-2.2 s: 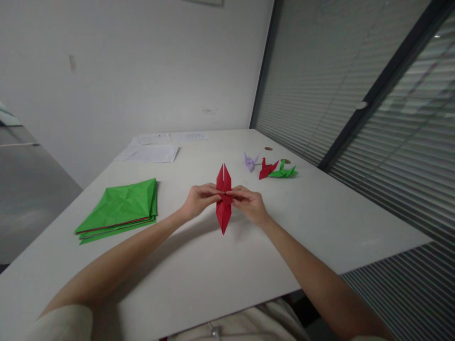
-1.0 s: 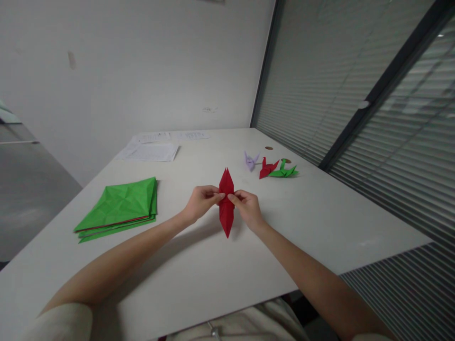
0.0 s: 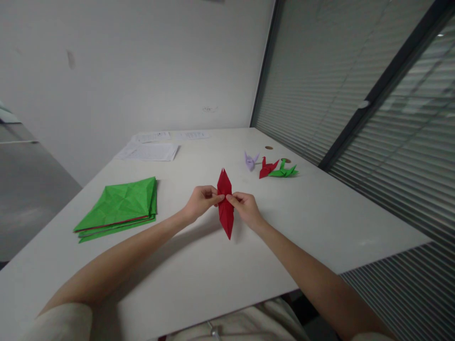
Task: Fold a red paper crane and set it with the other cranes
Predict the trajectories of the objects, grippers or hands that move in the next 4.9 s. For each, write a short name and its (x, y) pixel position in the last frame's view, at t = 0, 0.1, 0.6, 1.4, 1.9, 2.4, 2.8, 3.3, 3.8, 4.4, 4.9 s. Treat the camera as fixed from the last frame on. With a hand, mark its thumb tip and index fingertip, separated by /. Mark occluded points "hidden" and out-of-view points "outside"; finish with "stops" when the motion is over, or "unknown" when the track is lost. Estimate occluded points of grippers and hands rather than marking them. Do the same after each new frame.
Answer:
partly folded red paper crane: (226, 203) (225, 204) (225, 204) (224, 201) (226, 198) (227, 195) (225, 181) (226, 186) stops
left hand: (226, 196)/(220, 200) (225, 194)/(221, 199) (223, 189)/(218, 193) (221, 192)/(221, 192) (225, 202)/(225, 194) (223, 200)/(225, 194) (224, 198)/(222, 198) (227, 197)/(222, 194) (225, 195)/(217, 176) (224, 193)/(222, 191) (228, 200)/(223, 201)
right hand: (227, 195)/(228, 204) (226, 196)/(229, 206) (224, 198)/(231, 208) (230, 200)/(222, 200) (231, 199)/(225, 195) (231, 198)/(227, 192) (231, 197)/(230, 195) (229, 193)/(233, 196) (228, 194)/(233, 196) (228, 195)/(229, 188) (226, 195)/(226, 198)

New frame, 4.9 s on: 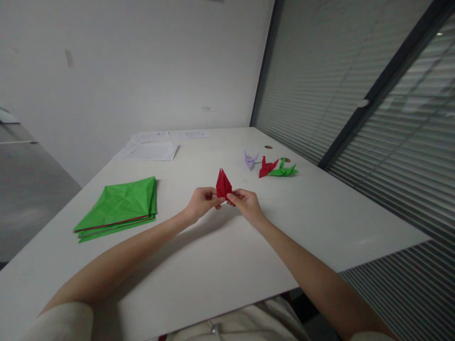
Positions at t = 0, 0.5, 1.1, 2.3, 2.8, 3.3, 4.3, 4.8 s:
partly folded red paper crane: (224, 186) (225, 185) (226, 187) (222, 200) (221, 200) (232, 189) (231, 186) (232, 185)
left hand: (228, 199)/(223, 200) (229, 199)/(224, 200) (232, 203)/(229, 201) (227, 195)/(227, 202) (225, 192)/(226, 202) (226, 196)/(226, 197) (227, 197)/(228, 196) (227, 197)/(231, 191)
right hand: (227, 195)/(226, 197) (227, 196)/(228, 207) (227, 199)/(227, 211) (217, 215)/(220, 220) (216, 213)/(222, 223) (227, 198)/(228, 212) (229, 195)/(229, 195) (227, 196)/(231, 192)

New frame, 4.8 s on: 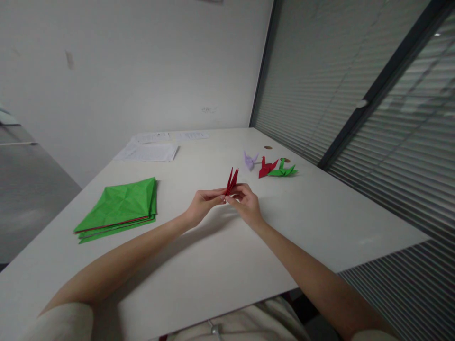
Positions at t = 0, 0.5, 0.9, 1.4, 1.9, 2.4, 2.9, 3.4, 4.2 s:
partly folded red paper crane: (231, 186) (227, 184) (225, 185) (223, 192) (222, 199) (221, 202) (220, 205) (221, 208) (223, 209)
left hand: (227, 198)/(231, 191) (226, 196)/(227, 193) (224, 197)/(223, 195) (223, 193)/(221, 191) (225, 198)/(222, 194) stops

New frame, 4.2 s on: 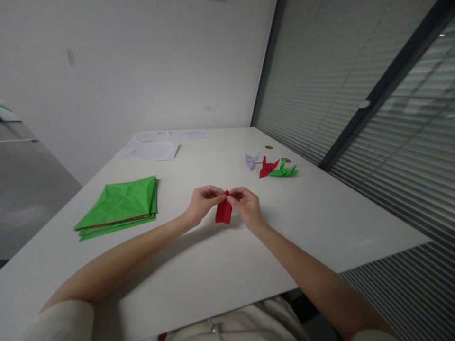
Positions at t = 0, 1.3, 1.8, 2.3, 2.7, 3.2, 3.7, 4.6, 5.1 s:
partly folded red paper crane: (224, 208) (224, 211) (230, 206) (229, 205) (221, 193) (223, 186) (223, 189) (223, 198) (223, 202)
left hand: (228, 197)/(224, 195) (227, 198)/(224, 193) (232, 208)/(223, 201) (234, 212)/(230, 207) (226, 199)/(221, 198) (227, 199)/(224, 196) (225, 200)/(220, 201) (224, 195)/(223, 201) (226, 196)/(229, 201)
right hand: (227, 197)/(230, 194) (227, 197)/(227, 195) (232, 191)/(235, 191) (232, 190)/(235, 190) (223, 198)/(224, 197) (223, 200)/(229, 205) (222, 203)/(224, 209) (218, 211)/(223, 221) (215, 213)/(220, 224)

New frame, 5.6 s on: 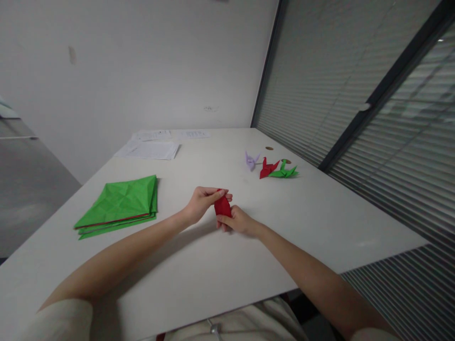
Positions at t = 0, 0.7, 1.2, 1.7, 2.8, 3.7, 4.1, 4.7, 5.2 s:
partly folded red paper crane: (223, 206) (224, 202) (226, 202) (224, 198) (231, 192) (226, 188) stops
left hand: (225, 191)/(228, 194) (229, 197)/(234, 207) (231, 202)/(232, 207) (229, 197)/(227, 206) (234, 202)/(230, 201) (228, 197)/(220, 184) (227, 197)/(224, 192) (225, 197)/(224, 195) (226, 198)/(226, 190)
right hand: (215, 216)/(218, 226) (215, 212)/(220, 223) (216, 211)/(221, 223) (218, 208)/(223, 223) (227, 206)/(231, 211) (231, 195)/(233, 185) (229, 195)/(231, 191) (231, 198)/(228, 194) (232, 196)/(228, 194)

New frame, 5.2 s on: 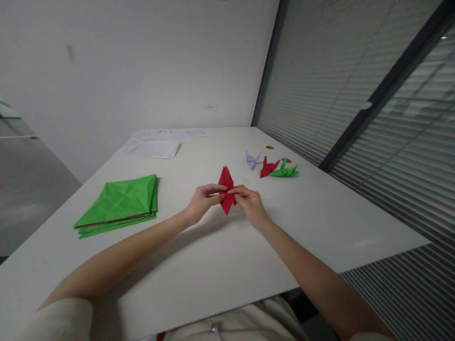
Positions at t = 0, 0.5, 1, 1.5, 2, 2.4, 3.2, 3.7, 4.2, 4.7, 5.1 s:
right hand: (232, 195)/(228, 193) (233, 193)/(237, 189) (230, 193)/(232, 195) (231, 192)/(236, 192) (230, 192)/(234, 194) (231, 192)/(235, 193) (228, 195)/(231, 195) (228, 194)/(231, 195) (229, 194)/(231, 197) (228, 196)/(233, 202) (227, 196)/(232, 201)

